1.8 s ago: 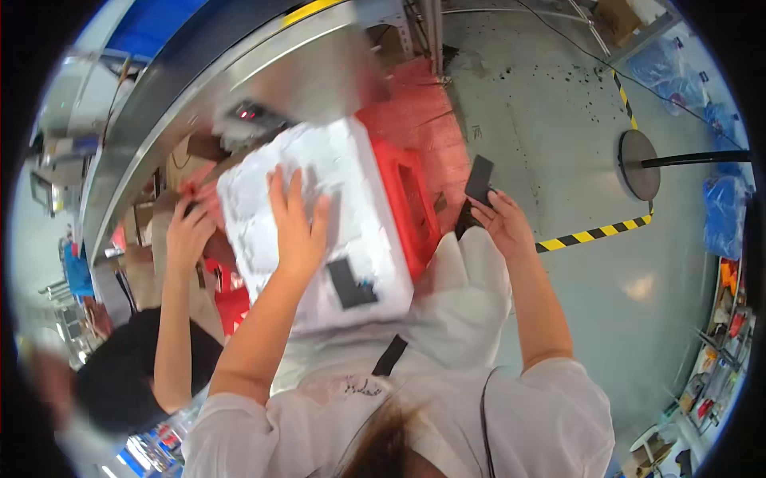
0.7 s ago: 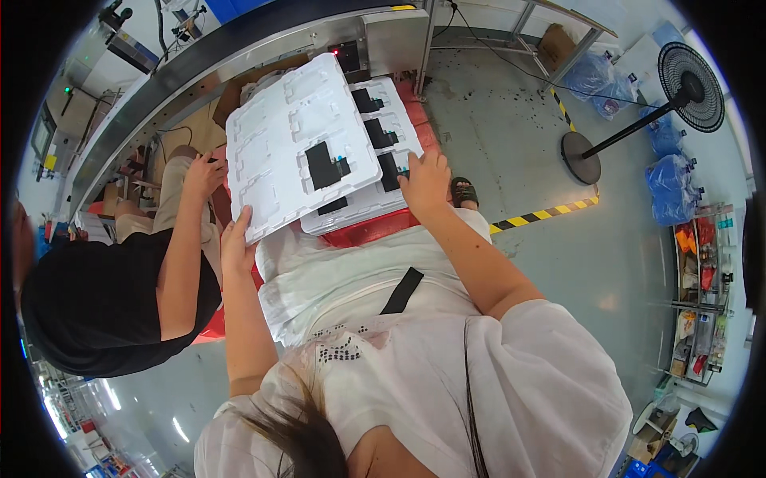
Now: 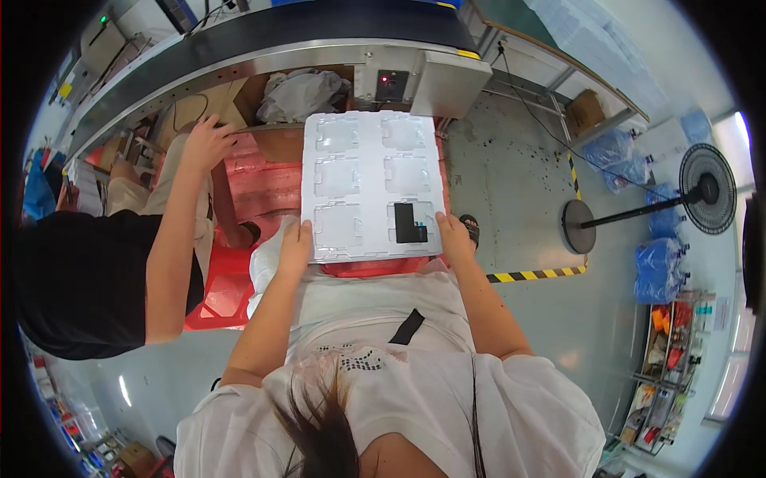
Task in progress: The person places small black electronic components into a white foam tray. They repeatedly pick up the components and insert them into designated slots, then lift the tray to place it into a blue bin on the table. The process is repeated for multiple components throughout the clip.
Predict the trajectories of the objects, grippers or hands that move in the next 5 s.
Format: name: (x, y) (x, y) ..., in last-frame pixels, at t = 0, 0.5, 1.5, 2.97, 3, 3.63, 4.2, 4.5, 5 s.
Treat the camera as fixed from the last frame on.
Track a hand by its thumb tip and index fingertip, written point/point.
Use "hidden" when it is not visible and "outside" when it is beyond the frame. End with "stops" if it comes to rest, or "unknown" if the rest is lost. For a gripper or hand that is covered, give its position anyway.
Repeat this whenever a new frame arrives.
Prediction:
black electronic component: (431, 216) (449, 213) (345, 185) (407, 130) (409, 130) (404, 173) (392, 178) stops
black electronic component: hidden hidden (341, 198) (392, 132) stops
black electronic component: hidden hidden hidden (327, 148) (325, 146) (334, 180) (338, 182) stops
black electronic component: hidden hidden hidden (355, 139) (355, 139) (355, 139) (355, 140) (365, 139) (339, 138)
left hand: (305, 224)/(300, 218) (311, 235)/(305, 224) (359, 217)/(342, 179) (318, 142)/(313, 138) (319, 139)/(313, 135) (337, 185)/(322, 178) (335, 172)/(316, 178) (333, 172)/(319, 183) (334, 172)/(324, 182)
right hand: (436, 216)/(440, 215) (445, 210)/(455, 198) (351, 179)/(359, 181) (413, 143)/(421, 148) (412, 141)/(421, 145) (409, 195)/(416, 178) (370, 130)/(382, 125) (363, 135)/(379, 124) (346, 125)/(342, 115)

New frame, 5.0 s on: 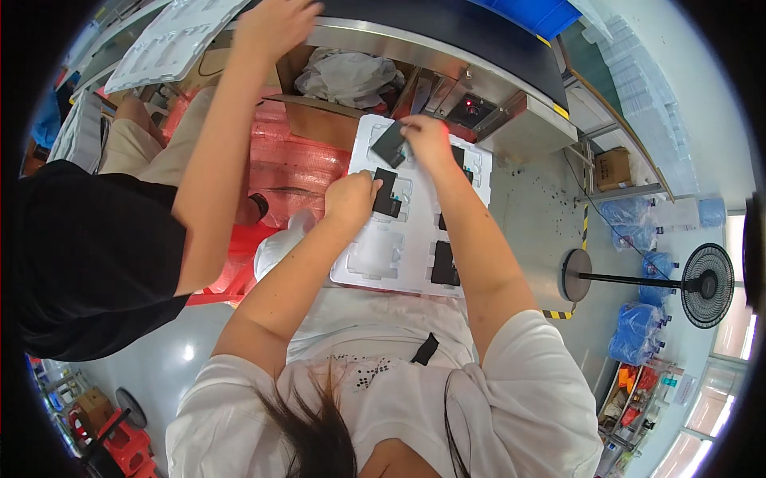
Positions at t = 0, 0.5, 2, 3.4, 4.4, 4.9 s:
white six-slot tray: (174, 42) (174, 42) (174, 42) (422, 255) (449, 258) (420, 230)
left hand: (380, 181)/(364, 188) (393, 143)/(384, 124) (393, 185)/(385, 172) (343, 178)/(339, 186) (363, 248)/(348, 205) (360, 234)/(352, 207)
right hand: (402, 132)/(401, 119) (445, 106)/(437, 97) (449, 269)/(451, 257) (478, 240)/(493, 234) (522, 237)/(509, 233) (470, 211)/(471, 209)

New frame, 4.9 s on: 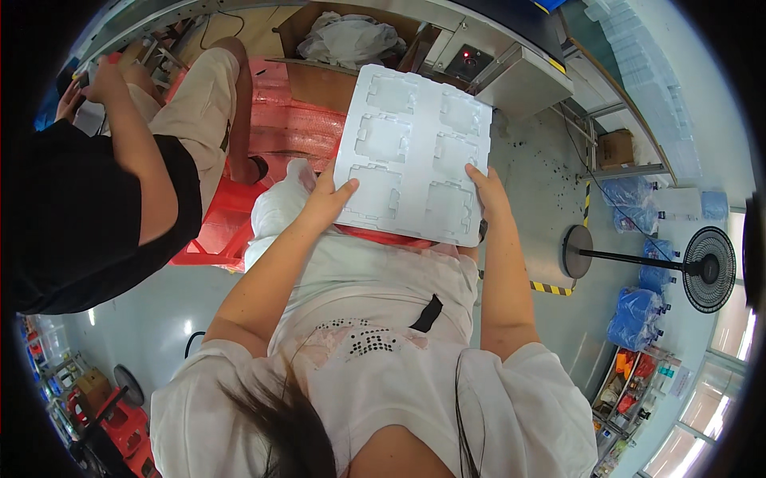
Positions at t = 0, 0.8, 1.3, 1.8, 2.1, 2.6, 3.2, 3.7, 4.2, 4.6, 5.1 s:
white six-slot tray: (414, 155) (422, 159) (427, 160) (419, 152) (414, 153) (415, 160) (401, 161) stops
black electronic component: hidden hidden hidden hidden outside outside outside outside outside outside (463, 78)
left hand: (356, 180)/(349, 156) (359, 182)/(345, 162) (387, 160)/(364, 132) (379, 153)/(357, 124) (380, 153)/(359, 122) (369, 149)/(336, 120) (337, 186)/(331, 167) (321, 187)/(322, 170) (330, 93)/(321, 74) outside outside
right hand: (469, 164)/(471, 166) (484, 227)/(482, 238) (491, 189)/(484, 189) (460, 194)/(490, 205) (461, 195)/(492, 204) (459, 183)/(470, 178) (433, 223)/(446, 205) (423, 229)/(442, 221) (477, 63)/(485, 69) outside (477, 87)/(477, 74)

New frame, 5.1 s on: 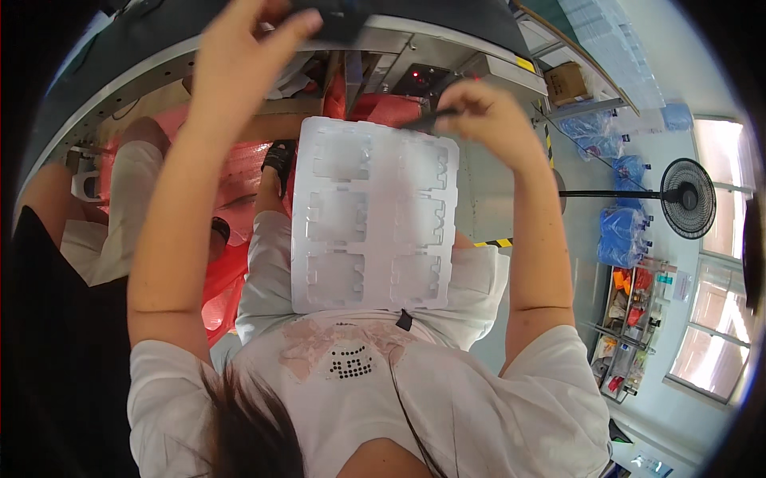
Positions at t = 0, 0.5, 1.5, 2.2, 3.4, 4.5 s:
black electronic component: (335, 22) (345, 160) (339, 151) stops
black electronic component: (426, 121) (418, 163) stops
black electronic component: hidden hidden hidden (431, 189) (417, 221) (417, 221)
left hand: (313, 19)/outside (343, 151)/(350, 126) (375, 188)/(364, 147) outside (333, 201)/(330, 171) (331, 140)/(333, 121)
right hand: (443, 126)/(439, 106) (409, 188)/(417, 160) outside (441, 192)/(430, 174) (479, 61)/(483, 43) (435, 266)/(428, 253)

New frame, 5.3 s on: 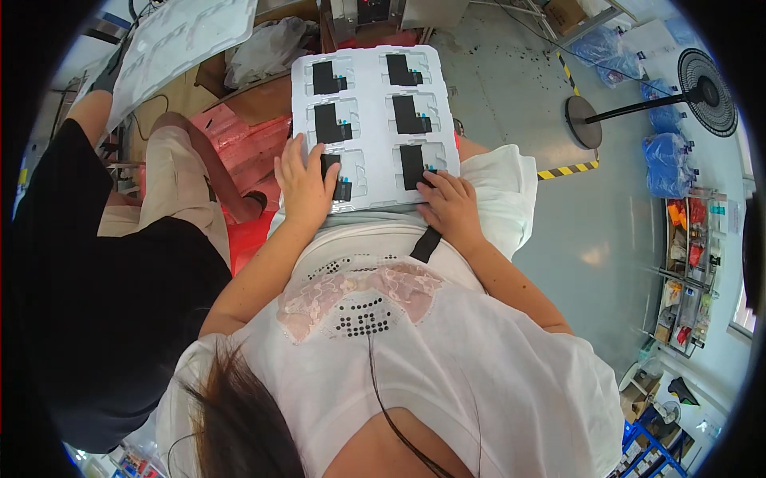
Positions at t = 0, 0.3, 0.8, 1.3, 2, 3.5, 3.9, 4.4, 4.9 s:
white six-slot tray: (174, 45) (174, 45) (174, 45) (174, 45) (361, 135) (373, 127) stops
black electronic component: hidden hidden hidden hidden hidden outside (403, 70) stops
left hand: (333, 167)/(320, 145) (337, 174)/(323, 145) (330, 167)/(323, 153) (335, 159)/(318, 135) (303, 125)/(288, 126) outside (323, 63)/(326, 60) (335, 71)/(323, 68) outside
right hand: (423, 205)/(420, 184) (423, 204)/(430, 178) (426, 202)/(427, 169) (414, 12)/outside (416, 123)/(429, 91) outside (410, 62)/(404, 47) outside outside

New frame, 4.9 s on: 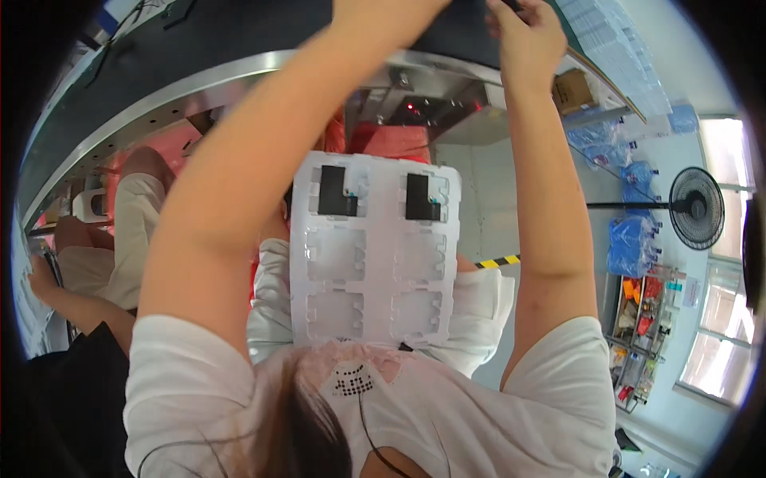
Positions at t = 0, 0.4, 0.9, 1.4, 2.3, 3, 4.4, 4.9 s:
white six-slot tray: hidden (59, 213) (59, 213) (59, 213) (59, 213) (59, 213) (379, 282) (388, 314)
black electronic component: (509, 10) (430, 244) (411, 253) (415, 255) (415, 255) (415, 255) hidden hidden
black electronic component: hidden hidden (424, 85) (333, 253) (334, 254) (334, 254) hidden hidden
black electronic component: hidden hidden hidden hidden (460, 221) (407, 297) (412, 305) hidden
left hand: outside outside (396, 29)/(393, 10) (326, 249)/(324, 229) (398, 21)/(383, 7) (335, 296)/(335, 275) (272, 191)/(267, 199) (294, 184)/(286, 188)
right hand: outside (428, 236)/(428, 221) (406, 287)/(417, 260) (475, 147)/(484, 131) (470, 224)/(477, 193) (415, 334)/(408, 319) (480, 297)/(480, 295) (441, 277)/(446, 267)

